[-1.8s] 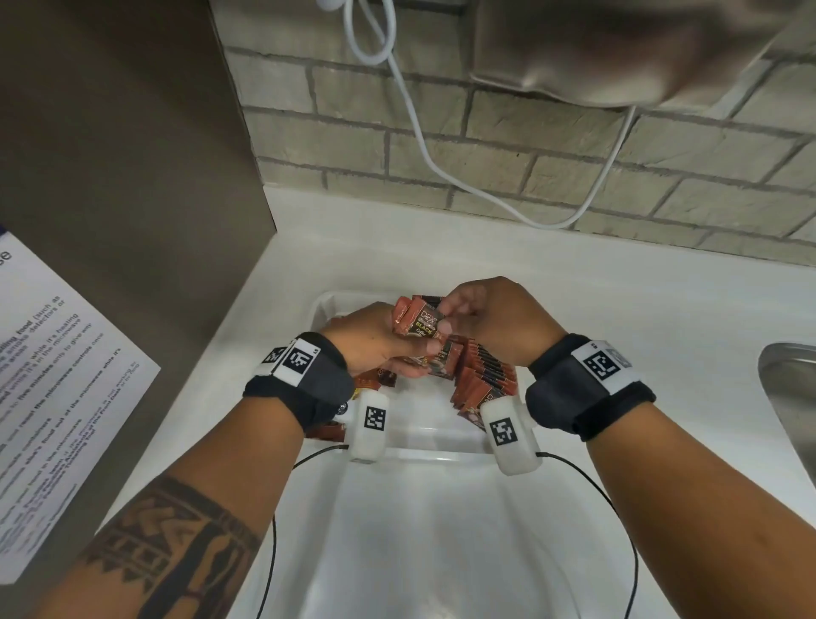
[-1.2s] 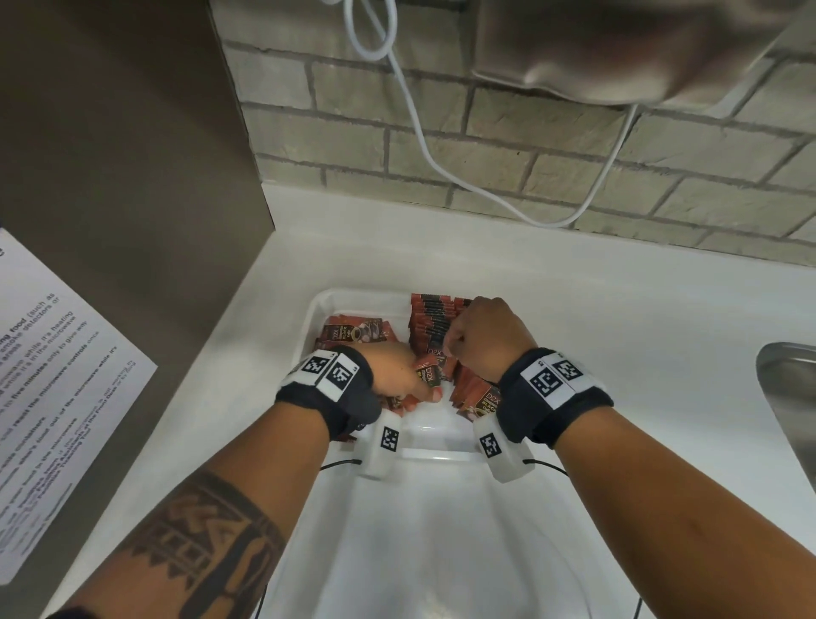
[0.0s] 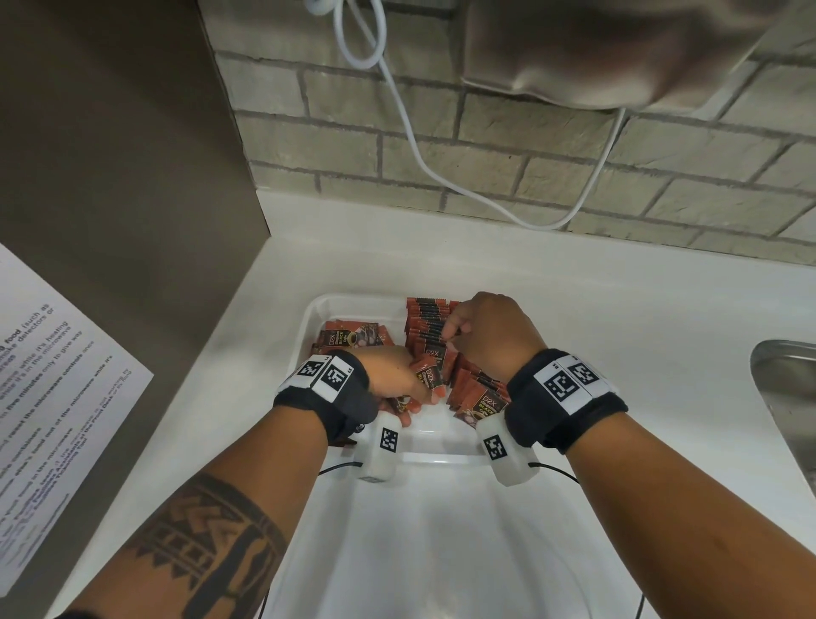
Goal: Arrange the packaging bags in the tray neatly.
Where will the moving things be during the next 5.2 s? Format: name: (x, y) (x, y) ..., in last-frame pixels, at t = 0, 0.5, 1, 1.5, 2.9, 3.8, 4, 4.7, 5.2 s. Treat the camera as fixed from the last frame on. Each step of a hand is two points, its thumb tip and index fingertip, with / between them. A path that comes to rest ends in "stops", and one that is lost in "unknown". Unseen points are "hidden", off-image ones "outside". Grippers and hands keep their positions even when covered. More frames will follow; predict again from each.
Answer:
small stack of orange coffee sachets: (428, 374) (411, 321) (405, 367) (435, 374) (430, 363) stops
bunch of orange coffee sachets: (352, 336) (352, 336) (352, 336) (352, 336) (352, 336) (352, 336) (352, 336) (352, 336) (375, 354)
left hand: (436, 400)/(432, 398) (433, 355)/(437, 335) (416, 402)/(396, 398) (443, 399)/(421, 401) (410, 394)/(391, 407) (430, 398)/(431, 393) (433, 398)/(438, 384) (407, 385)/(400, 396) (359, 364)/(377, 324)
right hand: (455, 340)/(443, 346) (432, 317)/(436, 315) (446, 342)/(435, 355) (449, 349)/(443, 362) (446, 341)/(439, 349) (444, 363)/(442, 361) (443, 363)/(442, 356) (479, 331)/(462, 336) (367, 419)/(381, 396)

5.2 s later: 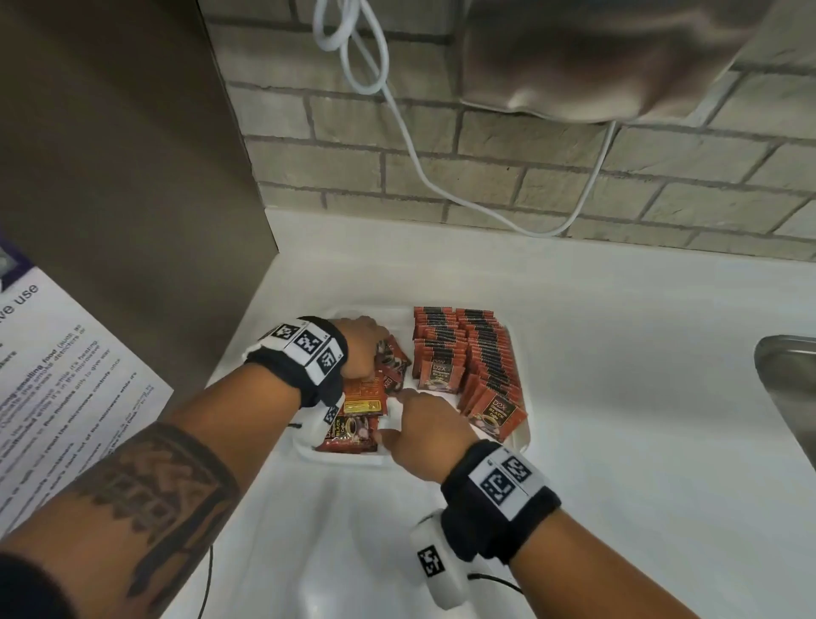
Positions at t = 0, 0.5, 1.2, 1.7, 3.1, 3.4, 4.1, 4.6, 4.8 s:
bunch of orange coffee sachets: (386, 362) (387, 367) (378, 378) (375, 377) (323, 327) (325, 328) (326, 334) (324, 347) (325, 347)
left hand: (370, 373)/(386, 333) (366, 360)/(399, 339) (350, 376)/(356, 356) (358, 365)/(364, 347) (315, 304)/(306, 307) (317, 310)/(310, 312) (322, 317)/(314, 315) (316, 333)/(312, 328) (315, 334)/(313, 328)
right hand: (381, 426)/(393, 404) (368, 423)/(386, 400) (378, 423)/(381, 399) (377, 426)/(378, 394) (358, 403)/(352, 371) (389, 419)/(387, 390) (412, 432)/(408, 405) (413, 423)/(410, 399) (416, 423)/(411, 401)

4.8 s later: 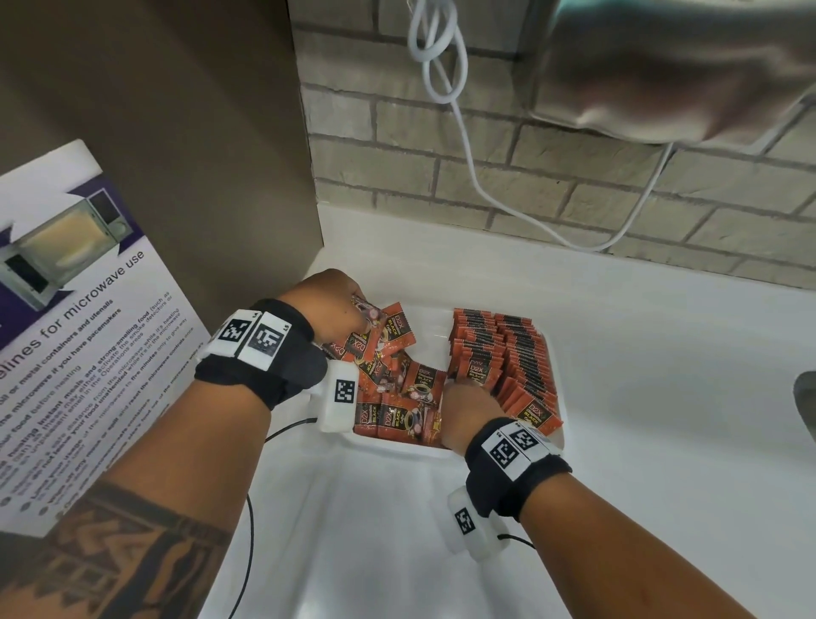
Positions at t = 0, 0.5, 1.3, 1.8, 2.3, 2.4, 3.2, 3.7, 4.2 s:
bunch of orange coffee sachets: (377, 336) (381, 337) (453, 330) (479, 344) (440, 300) (447, 296) (445, 303) (445, 306) (451, 329)
left hand: (367, 323)/(364, 318) (372, 327)/(369, 318) (446, 326)/(443, 312) (463, 333)/(464, 316) (433, 291)/(429, 278) (434, 289)/(435, 278) (439, 310)/(442, 285) (441, 314)/(447, 289) (453, 325)/(468, 304)
right hand: (451, 420)/(445, 398) (449, 388)/(470, 403) (511, 345)/(514, 306) (507, 310)/(505, 299) (462, 323)/(465, 324) (466, 324)/(469, 319) (526, 307)/(524, 281) (524, 302)/(525, 285) (472, 298)/(485, 279)

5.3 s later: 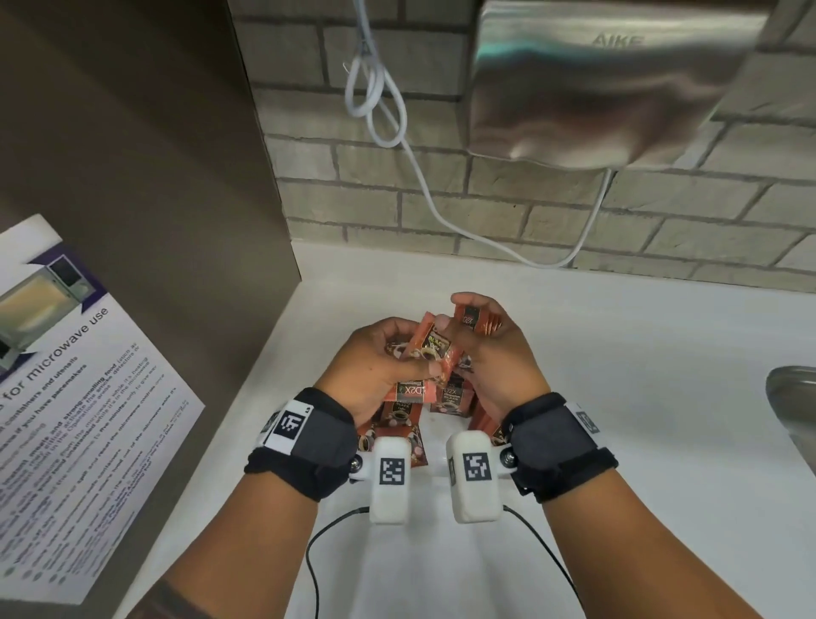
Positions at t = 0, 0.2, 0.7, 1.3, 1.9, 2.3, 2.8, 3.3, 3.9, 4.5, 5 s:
bunch of orange coffee sachets: (423, 357) (426, 351) (427, 331) (449, 371) (459, 371) (468, 345) (450, 349) (436, 349) (400, 409) (441, 411) (433, 394)
left hand: (442, 369)/(430, 338) (446, 369)/(430, 330) (400, 315)/(393, 309) (462, 402)/(476, 318) (461, 401)/(490, 307) (496, 319)/(503, 292) (482, 336)/(477, 317) (457, 376)/(461, 335) (404, 426)/(410, 422) (452, 441)/(442, 433) (439, 429)/(441, 417)
right hand: (434, 319)/(448, 298) (432, 338)/(440, 312) (419, 351)/(423, 330) (429, 339)/(417, 336) (449, 350)/(445, 346) (464, 341)/(465, 318) (463, 328)/(475, 303) (458, 344)/(463, 315) (466, 385)/(457, 395) (460, 396)/(458, 395) (462, 389)/(458, 388)

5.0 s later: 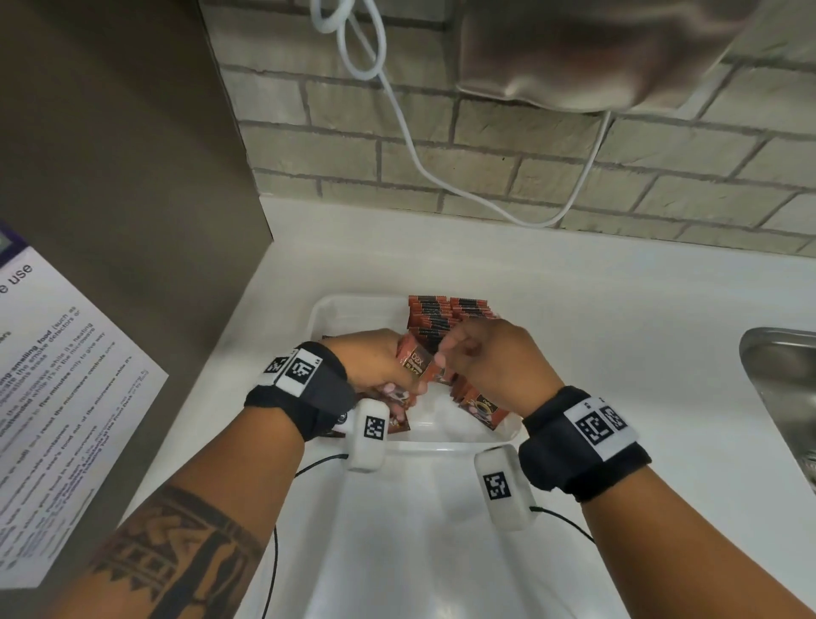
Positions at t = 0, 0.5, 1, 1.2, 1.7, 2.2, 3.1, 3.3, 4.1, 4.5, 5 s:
bunch of orange coffee sachets: (416, 359) (380, 344) (421, 378) (426, 380) (429, 381) (423, 361) (411, 319) (386, 335) (433, 387) (435, 386) (430, 330)
left hand: (422, 394)/(424, 382) (410, 367)/(398, 369) (436, 407)/(431, 393) (440, 410)/(428, 400) (441, 409)/(432, 402) (424, 399)/(424, 392) (428, 352)/(427, 336) (400, 361)/(391, 361) (426, 411)/(414, 416) (431, 411)/(423, 414) (454, 359)/(451, 349)
right hand: (446, 353)/(442, 352) (455, 342)/(456, 346) (452, 357)/(445, 374) (450, 360)/(445, 377) (452, 363)/(444, 366) (451, 353)/(448, 349) (456, 311)/(454, 311) (471, 306)/(464, 309) (444, 357)/(437, 359) (444, 363)/(441, 356) (451, 341)/(453, 332)

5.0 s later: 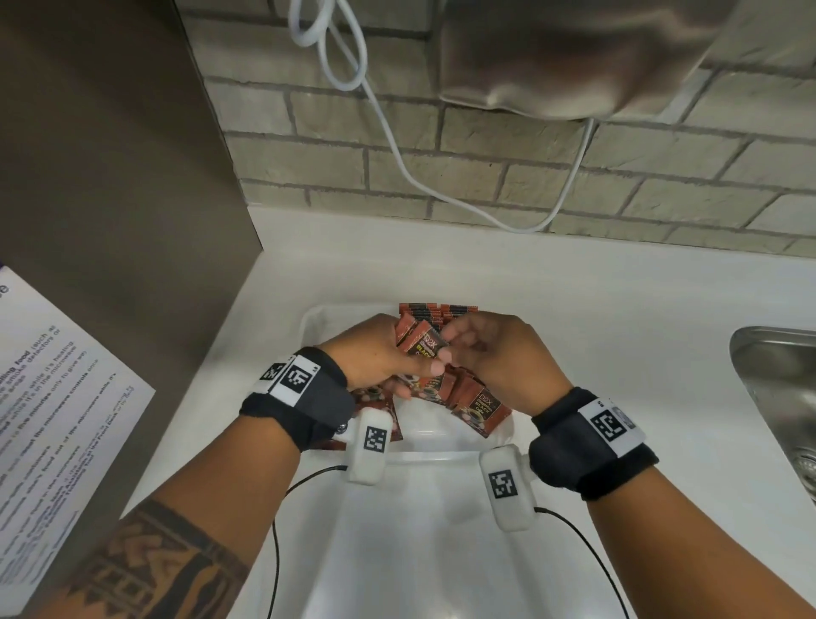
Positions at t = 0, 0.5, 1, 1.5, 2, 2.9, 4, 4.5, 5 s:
bunch of orange coffee sachets: (420, 340) (414, 385) (430, 394) (429, 393) (447, 348) (429, 395) (430, 398) (436, 405) (444, 407)
left hand: (444, 368)/(441, 358) (423, 415)/(393, 421) (438, 419)/(416, 425) (432, 419)/(418, 420) (465, 381)/(460, 367) (422, 420)/(414, 425) (430, 426)/(421, 431) (433, 425)/(418, 433) (438, 436)/(428, 437)
right hand: (440, 350)/(442, 341) (445, 370)/(442, 380) (445, 377)/(442, 386) (471, 355)/(464, 357) (472, 363)/(476, 354) (444, 380)/(431, 378) (464, 415)/(466, 392) (479, 420)/(482, 397) (487, 405)/(489, 383)

